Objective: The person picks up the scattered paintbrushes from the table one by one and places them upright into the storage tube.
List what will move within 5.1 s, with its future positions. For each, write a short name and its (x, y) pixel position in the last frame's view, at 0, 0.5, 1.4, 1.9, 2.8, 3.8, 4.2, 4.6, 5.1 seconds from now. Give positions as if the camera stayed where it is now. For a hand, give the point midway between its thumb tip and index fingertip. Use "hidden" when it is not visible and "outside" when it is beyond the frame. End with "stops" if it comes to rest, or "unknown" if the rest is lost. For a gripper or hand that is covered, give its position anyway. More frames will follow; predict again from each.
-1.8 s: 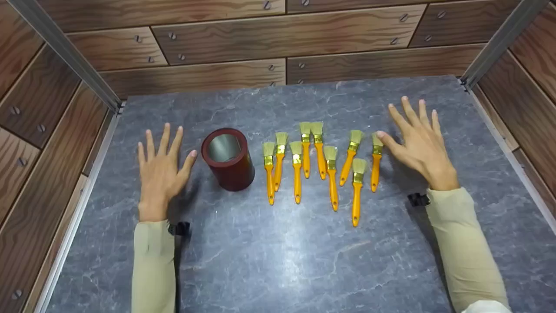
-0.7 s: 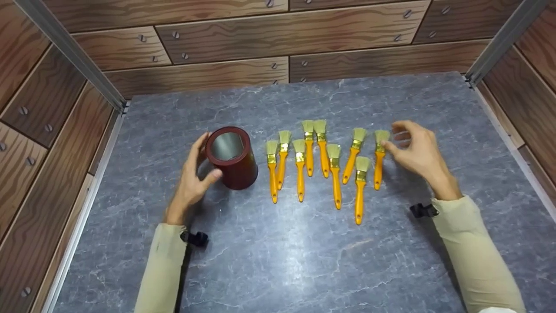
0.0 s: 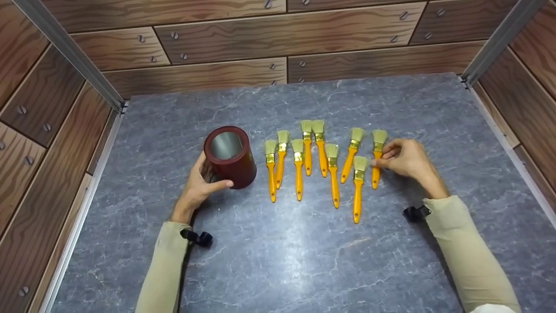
orange-handled paintbrush: (377, 159) (377, 159) (363, 135) (339, 122) (291, 112) (235, 108) (224, 122) (232, 152) (232, 152)
right hand: (382, 163) (381, 163) (367, 145) (342, 133) (296, 125) (242, 121) (232, 133) (234, 136) (251, 130)

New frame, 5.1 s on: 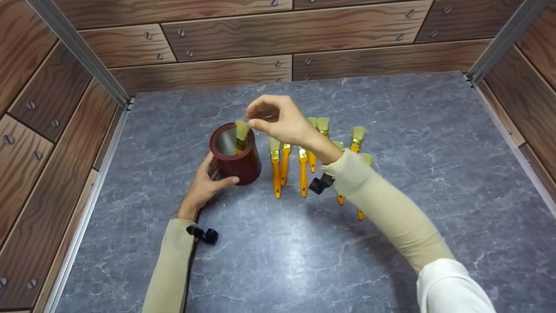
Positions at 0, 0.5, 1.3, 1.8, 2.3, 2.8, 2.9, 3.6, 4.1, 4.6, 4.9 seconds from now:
orange-handled paintbrush: (363, 183) (363, 183) (363, 183) (363, 183) (361, 184) (364, 184) (364, 185) (367, 183) (364, 175) (344, 148) (322, 141)
right hand: (257, 126) (302, 141) (338, 162) (356, 177) (366, 188) (369, 189) (370, 189) (372, 189) (368, 176) (348, 155) (328, 149)

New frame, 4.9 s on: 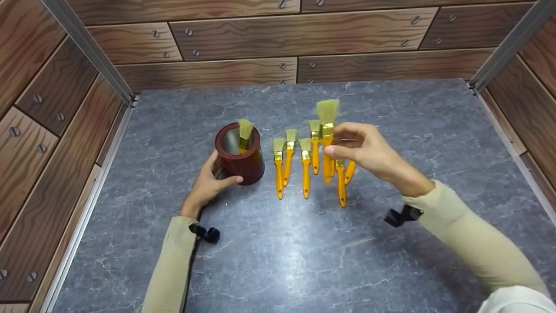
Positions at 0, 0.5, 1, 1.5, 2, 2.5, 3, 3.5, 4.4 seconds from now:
orange-handled paintbrush: (328, 143) (289, 128) (259, 116) (233, 117) (228, 134) (234, 147) stops
right hand: (332, 151) (295, 136) (267, 126) (242, 123) (237, 126) (245, 120) (276, 126) (312, 131) (356, 150)

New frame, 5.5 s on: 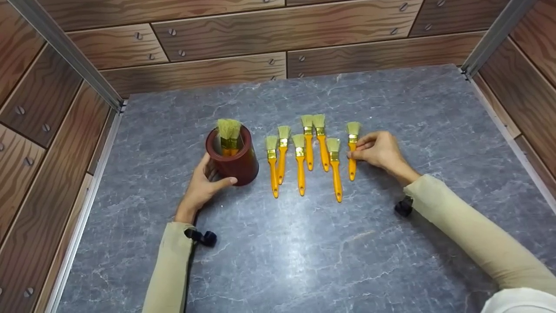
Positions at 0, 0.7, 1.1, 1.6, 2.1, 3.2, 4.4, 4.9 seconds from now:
orange-handled paintbrush: (353, 151) (354, 150) (350, 140) (339, 125) (312, 116) (239, 106) (222, 146) (222, 146)
right hand: (358, 156) (360, 157) (355, 148) (342, 135) (317, 126) (248, 121) (225, 125) (238, 122)

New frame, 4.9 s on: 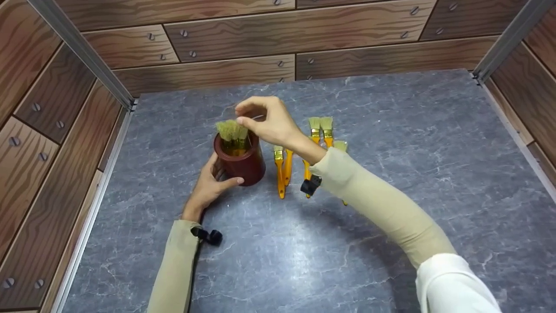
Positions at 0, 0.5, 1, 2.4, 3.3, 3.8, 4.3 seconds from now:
orange-handled paintbrush: (343, 169) (343, 169) (343, 169) (343, 169) (344, 171) (343, 168) (337, 156)
right hand: (246, 122) (274, 126) (302, 134) (344, 173) (351, 179) (351, 178) (345, 167)

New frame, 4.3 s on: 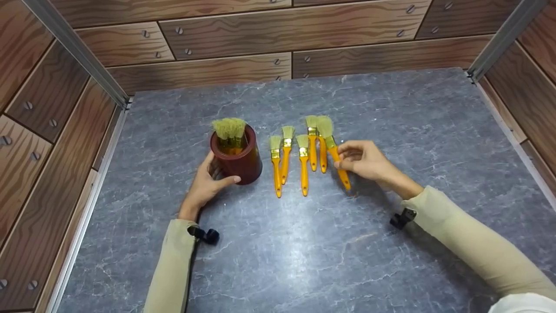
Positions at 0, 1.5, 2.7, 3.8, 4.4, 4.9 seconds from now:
orange-handled paintbrush: (334, 154) (262, 117) (218, 138) hidden hidden hidden
right hand: (342, 165) (271, 132) (227, 129) (268, 129) (307, 129) (320, 137)

